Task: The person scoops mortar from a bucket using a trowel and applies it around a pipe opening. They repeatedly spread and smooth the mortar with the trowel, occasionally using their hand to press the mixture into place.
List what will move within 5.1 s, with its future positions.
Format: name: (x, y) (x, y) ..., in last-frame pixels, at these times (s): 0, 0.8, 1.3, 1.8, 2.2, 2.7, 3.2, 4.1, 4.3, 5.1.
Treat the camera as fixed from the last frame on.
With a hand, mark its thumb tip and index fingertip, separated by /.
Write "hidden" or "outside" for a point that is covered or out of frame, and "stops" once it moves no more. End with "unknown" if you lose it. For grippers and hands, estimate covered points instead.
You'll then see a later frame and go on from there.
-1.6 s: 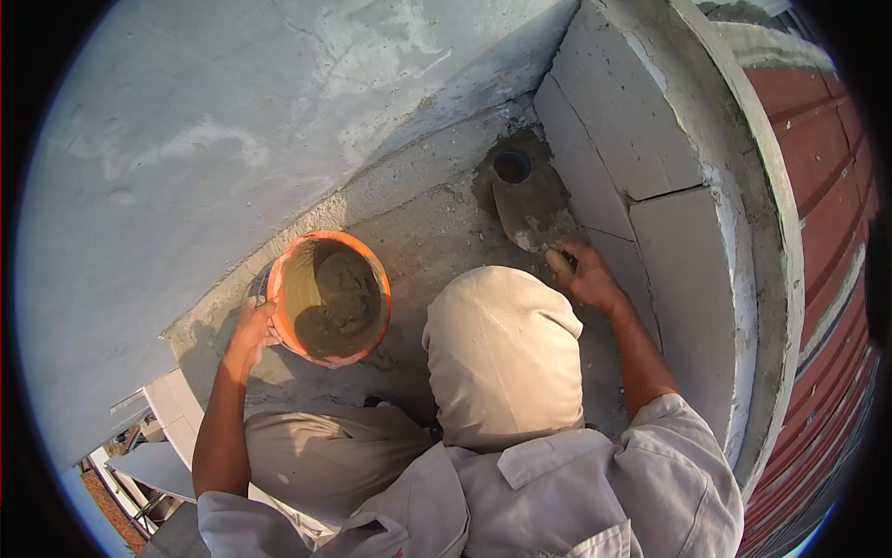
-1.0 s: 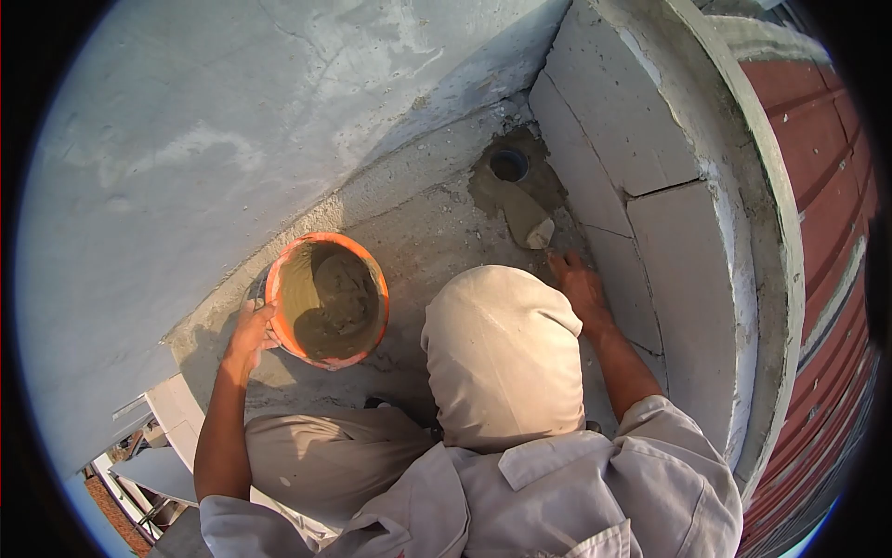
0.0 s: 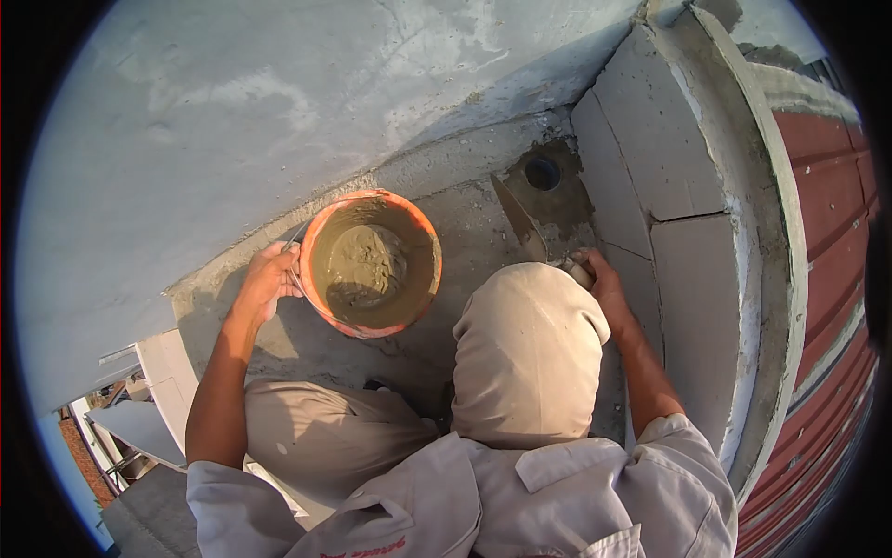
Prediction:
orange mortar bucket: (371, 262) (391, 269) (385, 263) (370, 268) (365, 270) (361, 271) (347, 272) stops
wooden-handled trowel: (537, 237) (421, 286) (444, 268) (574, 217) (585, 223) (591, 217) (590, 220) (591, 230) (585, 225) (584, 235)
left hand: (297, 247)/(302, 257) (338, 256)/(329, 247) (325, 252)/(325, 259) (301, 256)/(299, 270) (299, 259)/(293, 270) (296, 258)/(289, 268) (290, 264)/(266, 262) stops
right hand: (566, 281)/(573, 255) (462, 259)/(452, 253) (485, 293)/(486, 279) (561, 261)/(570, 268) (568, 241)/(574, 244) (579, 238)/(576, 246) (578, 243)/(574, 250) (578, 255)/(579, 265) (577, 254)/(577, 262) (586, 270)/(589, 274)

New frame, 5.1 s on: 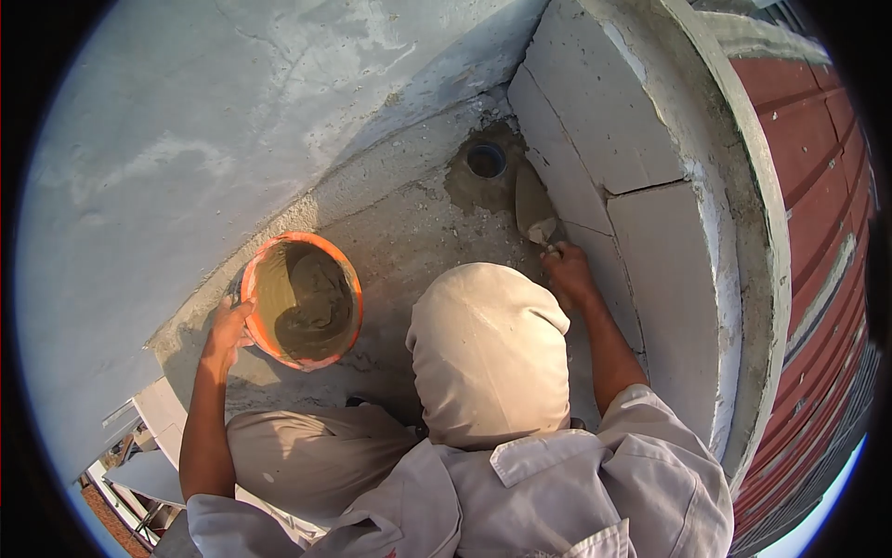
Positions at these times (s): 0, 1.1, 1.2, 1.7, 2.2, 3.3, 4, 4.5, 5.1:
orange mortar bucket: (302, 300) (303, 299) (302, 299) (302, 300) (303, 299) (303, 299) (328, 292) (334, 301) (342, 294)
wooden-handled trowel: (537, 219) (520, 215) (509, 222) (480, 242) (521, 208) (550, 203) (379, 264) (368, 310) (396, 291)
left hand: (251, 300)/(230, 300) (249, 302)/(228, 300) (249, 303)/(229, 302) (248, 303)/(225, 302) (249, 303)/(228, 302) (246, 303)/(225, 301) (272, 285)/(279, 289) (282, 296)/(287, 299) (285, 298)/(291, 297)
right hand: (544, 256)/(548, 258) (531, 250)/(536, 249) (521, 256)/(527, 250) (513, 274)/(515, 273) (524, 241)/(533, 241) (538, 236)/(552, 228) (446, 234)/(430, 223) (404, 273)/(389, 270) (446, 295)/(442, 279)

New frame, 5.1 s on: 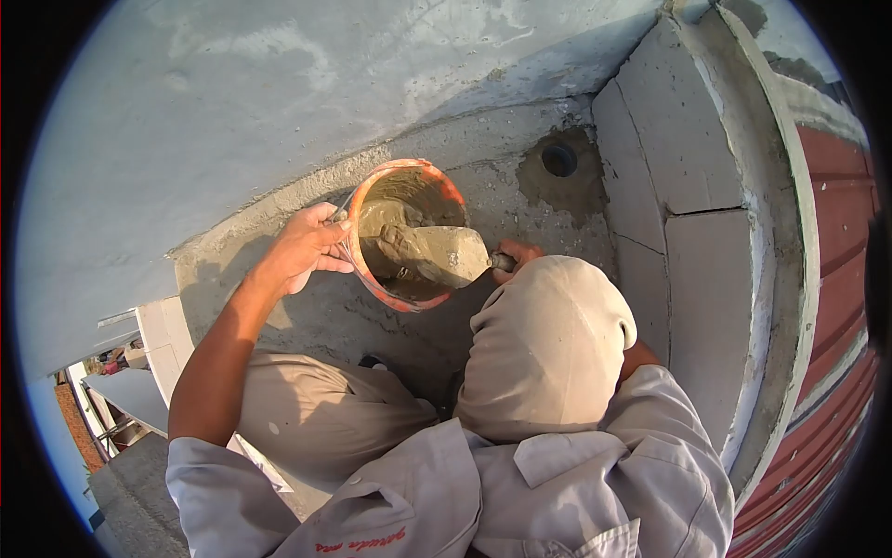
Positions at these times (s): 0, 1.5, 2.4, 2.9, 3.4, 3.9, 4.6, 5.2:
orange mortar bucket: (408, 234) (390, 235) (383, 235) (383, 234) (381, 236) (382, 236) (383, 235) (399, 233)
wooden-handled trowel: (452, 255) (605, 168) (606, 172) (607, 189) (612, 183) (611, 173) (614, 148) (443, 231)
left hand: (350, 222)/(354, 226) (319, 220)/(323, 229) (313, 215)/(317, 223) (314, 215)/(315, 225) (315, 220)/(316, 227) (316, 218)/(316, 226) (315, 220)/(317, 229) (344, 210)/(348, 220)
right hand: (500, 271)/(499, 255) (593, 185)/(589, 196) (597, 188)/(592, 200) (596, 205)/(594, 220) (606, 198)/(602, 211) (602, 187)/(597, 201) (600, 171)/(595, 185) (494, 206)/(490, 200)

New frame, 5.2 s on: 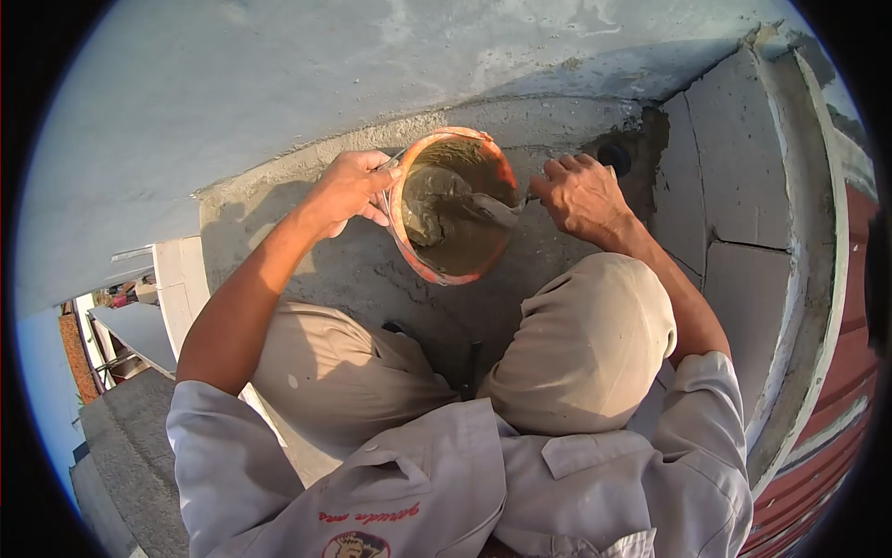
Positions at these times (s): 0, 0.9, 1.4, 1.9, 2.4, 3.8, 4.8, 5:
orange mortar bucket: (454, 205) (464, 203) (462, 199) (456, 198) (415, 205) (398, 199) (400, 200) (412, 203)
wooden-handled trowel: (498, 211) (499, 223) (641, 173) (665, 133) (664, 119) (659, 112) (660, 155) (601, 133)
left hand: (401, 172)/(402, 183) (402, 171)/(404, 184) (397, 167)/(399, 179) (395, 164)/(398, 177) (351, 169)/(334, 166) (339, 172)/(312, 165) (337, 167)/(331, 174) (340, 155)/(344, 169)
right hand: (554, 195)/(551, 188) (541, 251)/(544, 236) (629, 225)/(643, 221) (659, 174)/(668, 160) (669, 155)/(670, 146) (673, 140)/(673, 134) (643, 226)/(667, 201) (601, 225)/(612, 190)

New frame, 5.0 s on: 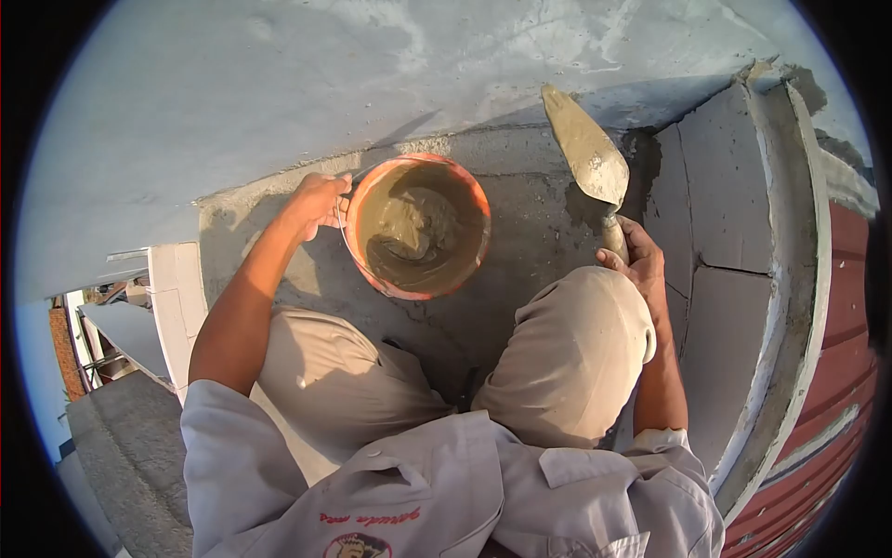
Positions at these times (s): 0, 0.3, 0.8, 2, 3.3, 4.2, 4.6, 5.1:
orange mortar bucket: (417, 226) (452, 236) (459, 239) (456, 228) (457, 226) (452, 229) stops
wooden-handled trowel: (598, 167) (491, 227) (476, 267) (499, 248) (650, 151) (674, 115) (654, 168) (644, 182)
left hand: (350, 176)/(353, 189) (405, 186)/(405, 203) (418, 191)/(419, 208) (403, 182)/(408, 196) (398, 179)/(405, 194) (387, 186)/(393, 199) stops
right hand: (595, 253)/(606, 221) (562, 220)/(552, 211) (529, 254)/(510, 242) (546, 285)/(544, 270) (639, 192)/(656, 179) (668, 100)/(670, 105) (635, 212)/(653, 202) (636, 230)/(644, 220)

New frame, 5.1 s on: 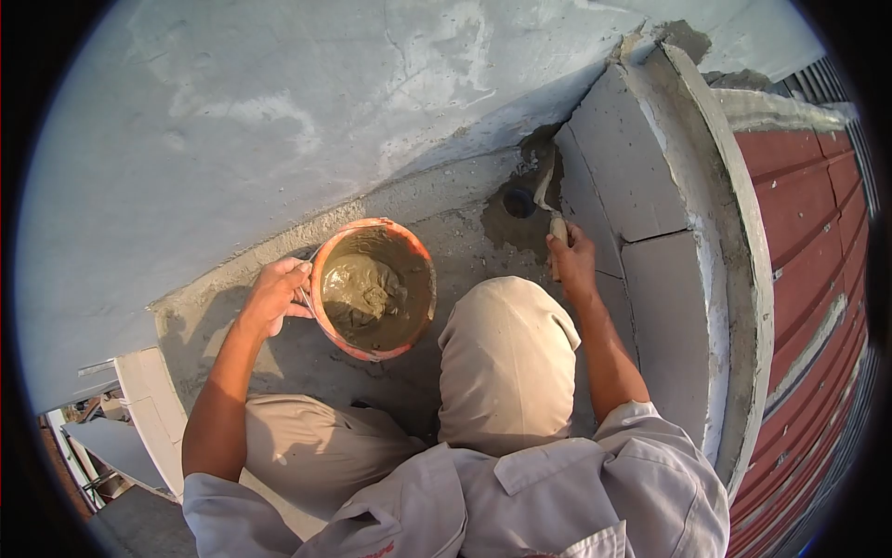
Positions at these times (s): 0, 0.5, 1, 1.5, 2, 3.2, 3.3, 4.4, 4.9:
wooden-handled trowel: (545, 188) (532, 192) (537, 195) (551, 192) (540, 202) (516, 179) (511, 173) (525, 162) (525, 152)
right hand: (549, 235)/(556, 223) (534, 237)/(539, 227) (559, 234)/(561, 222) (558, 239)/(571, 220) (537, 245)/(550, 228) (506, 208)/(500, 214) (499, 199)/(490, 202) (515, 179)/(512, 183) (517, 164)/(515, 168)

